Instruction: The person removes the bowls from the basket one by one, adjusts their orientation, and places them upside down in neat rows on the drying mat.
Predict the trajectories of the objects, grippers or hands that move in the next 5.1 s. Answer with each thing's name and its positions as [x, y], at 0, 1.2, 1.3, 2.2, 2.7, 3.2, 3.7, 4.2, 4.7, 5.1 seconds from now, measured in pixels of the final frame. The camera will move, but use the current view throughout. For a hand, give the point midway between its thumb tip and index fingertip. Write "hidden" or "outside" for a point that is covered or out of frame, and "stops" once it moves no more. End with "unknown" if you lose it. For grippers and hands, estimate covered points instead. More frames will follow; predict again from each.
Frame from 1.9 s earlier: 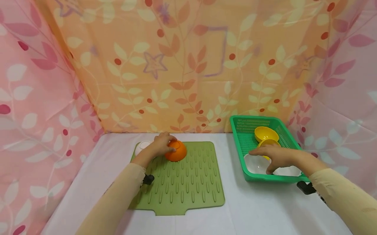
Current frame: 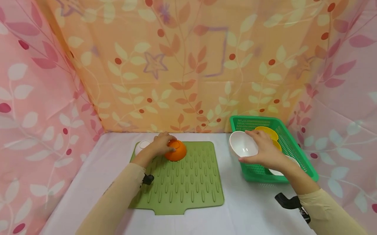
white bowl: [244, 144] [199, 179] [198, 179] [198, 178] [198, 176] [195, 176] [191, 169] [194, 172] [196, 169] [196, 169]
left hand: [175, 146] [175, 145] [175, 144] [178, 170] [184, 175] [186, 178] [184, 177] [185, 180] [186, 175] [184, 171]
right hand: [243, 146] [196, 181] [196, 182] [197, 180] [196, 179] [194, 179] [199, 168] [198, 172] [199, 169] [200, 168]

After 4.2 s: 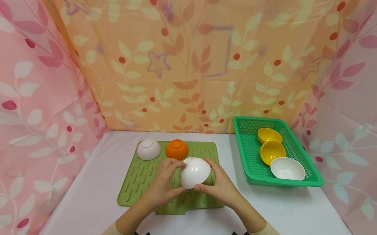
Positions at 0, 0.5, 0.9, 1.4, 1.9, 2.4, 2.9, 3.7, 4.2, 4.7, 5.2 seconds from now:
white bowl: [195, 172] [197, 170] [197, 170] [194, 171] [193, 174] [198, 149] [202, 147] [202, 151] stops
left hand: [186, 181] [187, 175] [186, 172] [186, 174] [185, 176] [192, 150] [196, 149] [196, 153] [204, 144] [204, 146] [205, 147]
right hand: [199, 172] [200, 170] [202, 169] [201, 172] [199, 175] [204, 152] [206, 150] [206, 152] [207, 152] [208, 153] [250, 151]

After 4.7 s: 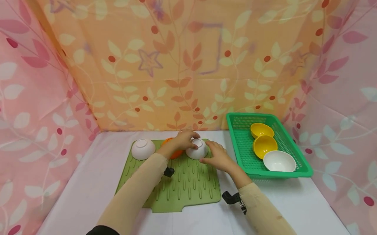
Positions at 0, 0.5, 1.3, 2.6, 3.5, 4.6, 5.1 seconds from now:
white bowl: [280, 162] [280, 162] [278, 161] [274, 161] [267, 146] [207, 170] [200, 175]
right hand: [202, 150] [243, 146] [278, 162] [270, 161] [267, 148] [205, 172] [198, 177]

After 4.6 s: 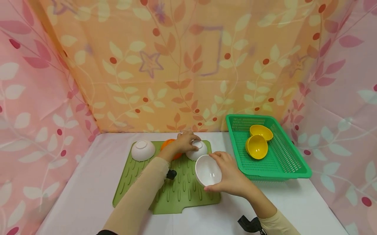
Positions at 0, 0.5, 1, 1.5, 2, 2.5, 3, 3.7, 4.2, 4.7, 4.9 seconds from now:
white bowl: [209, 170] [202, 175] [202, 175] [198, 177] [196, 179] [191, 181] [186, 171] [190, 173] [190, 170] [187, 171] [183, 170]
left hand: [199, 146] [198, 145] [193, 140] [178, 169] [184, 181] [182, 183] [180, 177] [183, 180] [180, 173] [178, 173] [175, 173]
right hand: [206, 172] [199, 177] [200, 177] [198, 178] [194, 181] [189, 183] [193, 172] [192, 174] [194, 171] [191, 172] [188, 172]

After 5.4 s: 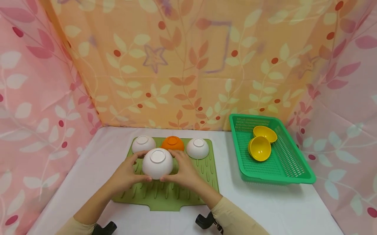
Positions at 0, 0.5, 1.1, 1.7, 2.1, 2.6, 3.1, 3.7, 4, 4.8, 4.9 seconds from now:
white bowl: [157, 163] [139, 167] [137, 169] stops
yellow bowl: [259, 148] [259, 148] [259, 148] [259, 148] [259, 148] [259, 148] [259, 148] [258, 147] [253, 145] [250, 143] [250, 139]
left hand: [149, 167] [131, 170] [129, 171] [134, 165] stops
right hand: [162, 165] [142, 169] [140, 173] [140, 172] [147, 170] [182, 158] [247, 139] [259, 145] [255, 145] [251, 143] [251, 140]

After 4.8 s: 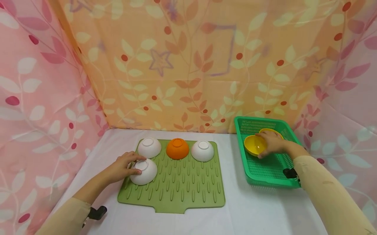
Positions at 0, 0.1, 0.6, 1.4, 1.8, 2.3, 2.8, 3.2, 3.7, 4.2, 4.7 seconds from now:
yellow bowl: [256, 145] [256, 141] [258, 134] [247, 140] [226, 157] [206, 174] [200, 180] stops
left hand: [142, 168] [142, 168] [142, 168] [142, 169] [142, 168] [142, 168] [142, 167] [145, 166] [175, 174] [184, 179] [186, 183]
right hand: [257, 146] [257, 143] [260, 135] [247, 141] [225, 158] [205, 176] [199, 183] [198, 185] [200, 183] [200, 182] [198, 184]

